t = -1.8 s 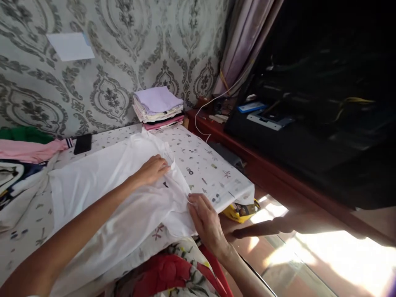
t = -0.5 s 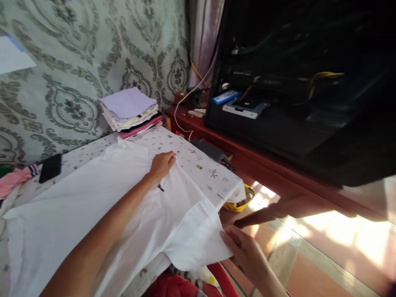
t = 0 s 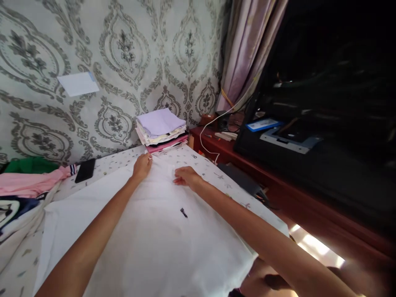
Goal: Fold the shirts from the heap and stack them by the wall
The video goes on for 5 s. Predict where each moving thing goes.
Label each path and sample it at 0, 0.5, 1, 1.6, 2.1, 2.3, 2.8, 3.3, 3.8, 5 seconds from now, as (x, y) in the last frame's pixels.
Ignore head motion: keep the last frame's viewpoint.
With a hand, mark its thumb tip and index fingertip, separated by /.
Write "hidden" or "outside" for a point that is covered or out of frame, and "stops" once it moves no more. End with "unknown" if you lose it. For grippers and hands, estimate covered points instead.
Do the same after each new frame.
white T-shirt with small black logo: (142, 231) (147, 221) (146, 219) (148, 221) (147, 220) (146, 221) (145, 222) (144, 221) (140, 226) (135, 235)
left hand: (150, 160)/(153, 159) (142, 150)/(143, 150) (135, 143)/(134, 145) (141, 163)/(142, 164) (149, 146)/(150, 145) (152, 153)/(153, 149) (157, 162)/(160, 158) (162, 161)/(162, 157) (176, 181)/(174, 172) (121, 225)/(126, 208)
right hand: (174, 172)/(175, 171) (172, 159)/(173, 158) (174, 159)/(173, 159) (172, 162)/(173, 160) (176, 159)/(176, 157) (175, 161)/(175, 159) (172, 160)/(172, 160) (173, 158)/(172, 159) (184, 173)/(184, 175) (203, 198)/(204, 187)

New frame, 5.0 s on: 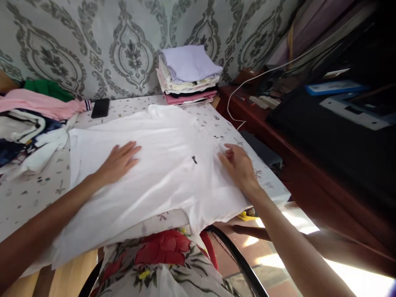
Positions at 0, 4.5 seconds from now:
white T-shirt with small black logo: (148, 169) (145, 181)
left hand: (137, 159)/(141, 148) (67, 162)/(67, 161)

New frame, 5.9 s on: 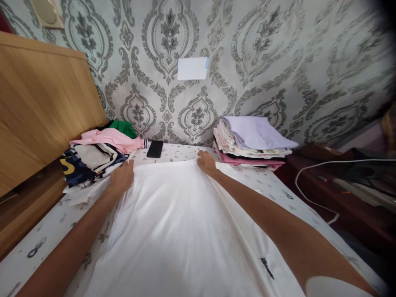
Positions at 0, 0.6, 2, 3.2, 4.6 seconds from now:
white T-shirt with small black logo: (186, 235) (188, 232) (161, 240) (178, 254) (194, 249)
left hand: (129, 169)/(132, 164) (133, 160)/(138, 158) (124, 201)/(130, 191) (85, 278)/(93, 271) (162, 215)/(160, 212)
right hand: (201, 158)/(197, 155) (152, 180)/(150, 172) (133, 153)/(137, 151) (128, 170)/(123, 166) (243, 198)/(238, 193)

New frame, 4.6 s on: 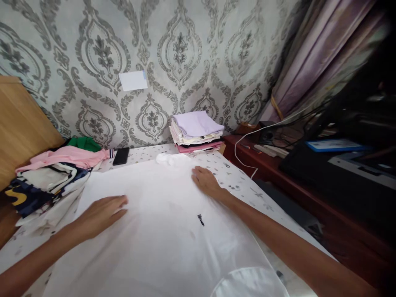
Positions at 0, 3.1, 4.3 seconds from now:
white T-shirt with small black logo: (158, 227) (152, 240) (154, 211)
left hand: (124, 208)/(124, 207) (78, 221)/(81, 217) (102, 173)/(104, 173)
right hand: (193, 176)/(191, 174) (208, 176)/(207, 177) (194, 154)/(194, 154)

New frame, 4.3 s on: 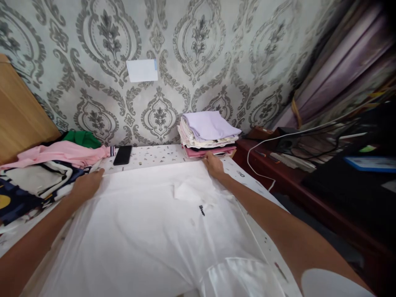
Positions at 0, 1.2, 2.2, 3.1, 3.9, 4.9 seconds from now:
white T-shirt with small black logo: (158, 223) (159, 225) (158, 225) (165, 228) (163, 234) (151, 236)
left hand: (99, 175)/(102, 175) (96, 180)/(95, 180) (119, 185)/(115, 177) (168, 198)/(173, 200) (158, 226)/(162, 224) unknown
right hand: (204, 159)/(203, 158) (211, 157)/(208, 158) (200, 168)/(196, 165) (219, 201)/(213, 203) (242, 231)/(234, 221) outside

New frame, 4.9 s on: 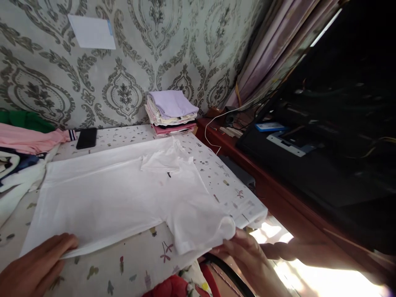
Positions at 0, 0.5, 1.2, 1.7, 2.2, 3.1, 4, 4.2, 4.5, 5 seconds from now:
white T-shirt with small black logo: (127, 194) (123, 172) (127, 172) (133, 172) (132, 168) (134, 168) (131, 172) (131, 167) (128, 170) (127, 171)
right hand: (223, 237)/(213, 237) (163, 133)/(166, 136) (194, 166)/(194, 167) (196, 163)/(195, 166) (197, 164)/(198, 168) (199, 165)/(200, 168) (200, 164)/(199, 166) (185, 158)/(182, 159) (149, 153)/(147, 148) (148, 154)/(146, 148)

